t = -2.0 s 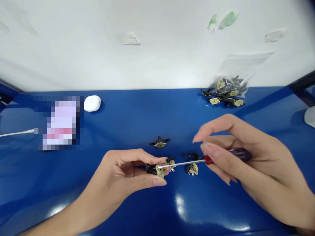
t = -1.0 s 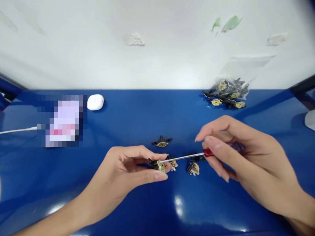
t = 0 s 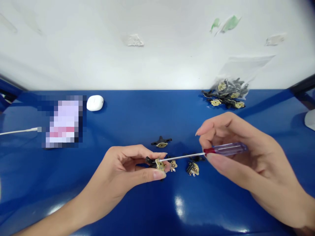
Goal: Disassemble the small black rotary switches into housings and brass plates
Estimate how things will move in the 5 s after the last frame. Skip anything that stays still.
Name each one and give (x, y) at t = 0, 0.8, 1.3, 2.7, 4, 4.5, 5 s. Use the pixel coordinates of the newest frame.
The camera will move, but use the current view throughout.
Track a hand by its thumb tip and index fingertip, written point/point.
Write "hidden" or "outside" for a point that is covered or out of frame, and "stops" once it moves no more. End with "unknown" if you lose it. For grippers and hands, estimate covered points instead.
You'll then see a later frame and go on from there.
screwdriver with red and clear purple handle: (203, 153) (209, 153) (201, 132) (216, 142) stops
black plastic switch housing: (154, 163) (152, 162) (151, 159) (156, 165) (160, 170) (151, 153) (151, 153)
brass switch plate: (160, 165) (159, 164) (157, 161) (162, 168) (166, 173) (157, 154) (157, 156)
tiny screw: hidden hidden hidden hidden (168, 170) (183, 140) (182, 143)
left hand: (170, 174)/(169, 162) (168, 173)/(167, 159) (165, 168)/(164, 157) (170, 178)/(169, 164) (174, 183)/(172, 170) (166, 157)/(162, 149) (166, 158)/(162, 150)
right hand: (201, 151)/(201, 141) (204, 147)/(206, 141) (202, 137)/(201, 135) (177, 170)/(170, 174) (176, 171)/(172, 174) (189, 141)/(187, 145) (188, 142)/(184, 146)

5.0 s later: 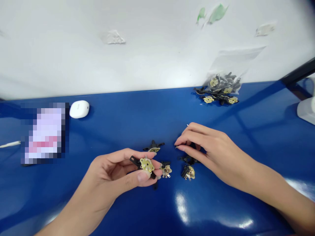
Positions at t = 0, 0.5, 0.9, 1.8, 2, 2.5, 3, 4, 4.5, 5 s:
black plastic switch housing: (140, 165) (144, 172) (152, 188) (148, 181) stops
brass switch plate: (147, 167) (150, 174) (159, 194) (186, 135) (185, 136) (181, 140) (180, 143) stops
left hand: (157, 169)/(153, 159) (158, 183)/(159, 167) (166, 209)/(164, 199) (161, 190)/(162, 172) (160, 187)/(162, 170) (160, 186)/(162, 170) (161, 187)/(162, 169) (161, 187)/(163, 171) (162, 185)/(163, 169) (162, 185)/(163, 169)
right hand: (182, 146)/(178, 150) (175, 166)/(168, 152) (161, 203)/(150, 186) (185, 132)/(184, 132) (184, 133)/(183, 135) (184, 137)/(181, 139) (181, 139)/(180, 141) (182, 140)/(180, 143) (183, 140)/(181, 142) (184, 141)/(182, 140)

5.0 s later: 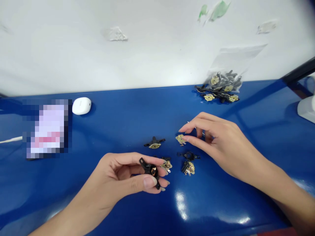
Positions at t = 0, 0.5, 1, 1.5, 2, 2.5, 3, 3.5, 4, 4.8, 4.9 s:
right hand: (184, 137)/(182, 137) (185, 137)/(178, 131) (184, 141)/(179, 133) (182, 143)/(178, 135) (183, 144)/(179, 134) (185, 142)/(181, 133) (184, 146)/(179, 135) (184, 146)/(179, 135) (184, 144)/(181, 134) stops

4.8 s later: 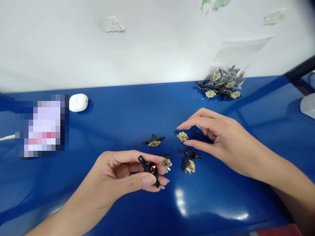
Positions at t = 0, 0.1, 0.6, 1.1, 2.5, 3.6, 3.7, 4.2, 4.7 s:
black plastic switch housing: (150, 170) (150, 170) (150, 169) (150, 170) (156, 178) (154, 176) stops
small copper contact: (154, 168) (153, 168) (153, 168) (153, 169) (162, 180) (185, 135) stops
left hand: (158, 176)/(161, 163) (158, 177)/(161, 163) (160, 177)/(162, 161) (160, 175)/(162, 161) (165, 190)/(165, 172) (163, 188)/(164, 167) stops
right hand: (185, 140)/(179, 133) (185, 139)/(179, 133) (185, 137)/(179, 133) (182, 143)/(177, 133) (166, 179)/(163, 180) (187, 133)/(186, 138) (188, 133)/(186, 137) (187, 132)/(184, 138) (189, 130)/(184, 132)

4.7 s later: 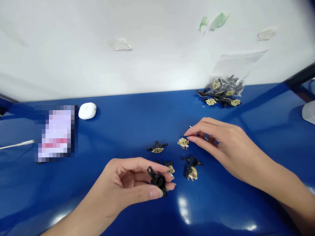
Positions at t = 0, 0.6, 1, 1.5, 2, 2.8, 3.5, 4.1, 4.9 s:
black plastic switch housing: (158, 181) (160, 179) (160, 175) (162, 169) (171, 162) (169, 170) (167, 171) (171, 180) (183, 129)
small black switch rotor: hidden hidden hidden hidden (177, 160) hidden hidden hidden (157, 186)
left hand: (167, 192)/(168, 172) (165, 188)/(167, 165) (159, 178)/(163, 153) (161, 166)/(169, 142) (173, 150)/(182, 137) (170, 158)/(187, 157) (167, 157)/(185, 155) (174, 163)/(189, 168) (167, 157)/(183, 199)
right hand: (191, 137)/(187, 140) (178, 178)/(170, 176) (169, 192)/(165, 175) (170, 187)/(163, 183) (185, 157)/(180, 158) (181, 172)/(174, 186) (182, 168)/(167, 161) (174, 173)/(174, 172) (196, 132)/(194, 130)

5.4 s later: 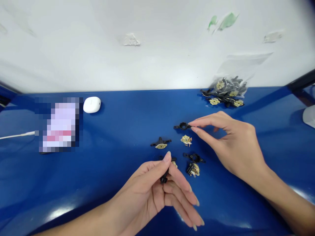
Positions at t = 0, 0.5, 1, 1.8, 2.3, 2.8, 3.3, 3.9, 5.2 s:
black plastic switch housing: (183, 127) (182, 127) (187, 128) (189, 132) (191, 132) (190, 133) stops
small black switch rotor: (164, 178) (164, 183) (136, 140) (138, 141) (139, 142) (141, 143) (144, 144) (145, 150) (177, 172)
left hand: (174, 152)/(189, 194) (175, 155)/(186, 205) (140, 121)/(147, 141) (139, 125)/(149, 143) (141, 125)/(153, 144) (143, 126)/(160, 142) (145, 127)/(165, 141) (145, 125)/(177, 130) (174, 148)/(187, 163)
right hand: (196, 128)/(191, 128) (191, 132)/(181, 130) (195, 132)/(189, 134) (196, 135)/(193, 134) (196, 136)/(190, 131) (198, 136)/(190, 131) (196, 135)/(186, 124) (198, 140)/(190, 133) (184, 172)/(182, 169)

